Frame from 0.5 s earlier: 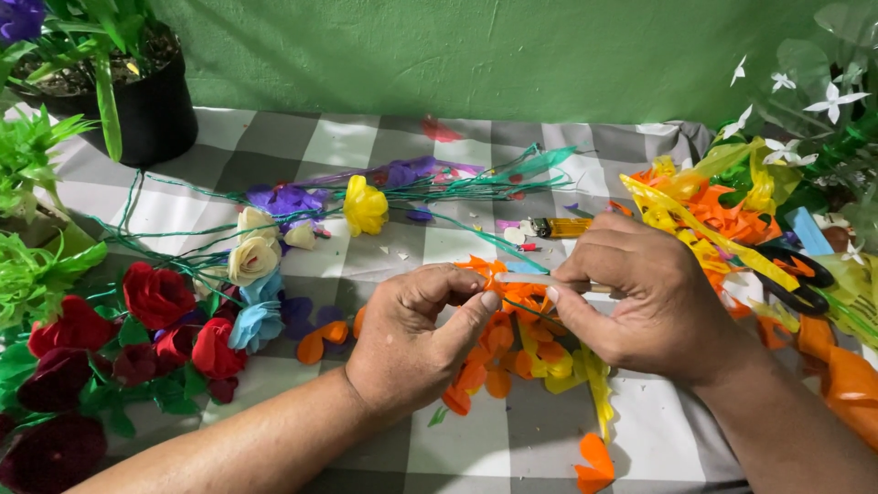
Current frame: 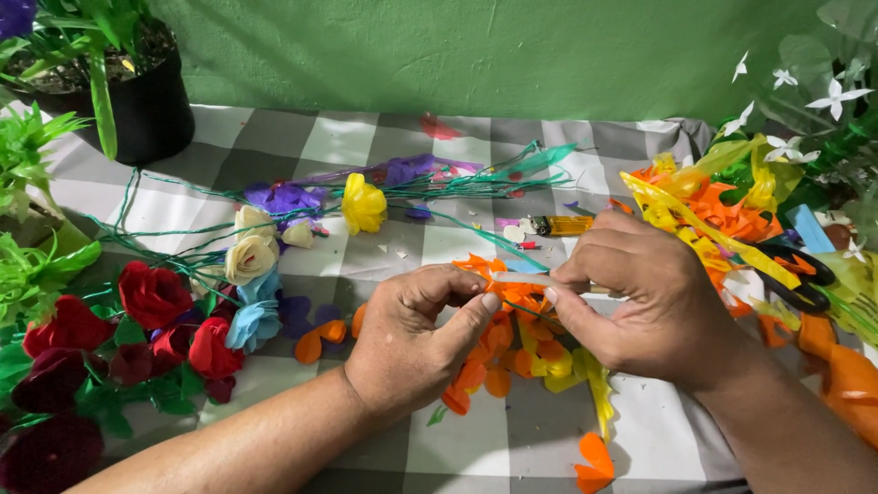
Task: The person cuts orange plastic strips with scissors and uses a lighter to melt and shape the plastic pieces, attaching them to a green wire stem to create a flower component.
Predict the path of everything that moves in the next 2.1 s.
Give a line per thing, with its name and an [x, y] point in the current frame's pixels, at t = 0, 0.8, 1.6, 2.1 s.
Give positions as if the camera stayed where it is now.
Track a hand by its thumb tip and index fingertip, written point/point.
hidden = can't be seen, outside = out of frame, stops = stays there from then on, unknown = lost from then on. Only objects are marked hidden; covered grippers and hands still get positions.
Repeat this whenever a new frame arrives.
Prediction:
translucent glue stick: [556, 281] [554, 286] [563, 246] [542, 263]
green wire stem with orange petal: [546, 317] [551, 319] [572, 335] [588, 384]
left hand: [493, 298]/[487, 304] [488, 294]/[491, 300] [495, 300]/[493, 313] [512, 326]/[513, 344]
right hand: [552, 279]/[568, 296] [553, 284]/[571, 298] [555, 278]/[532, 263] [515, 295]/[511, 310]

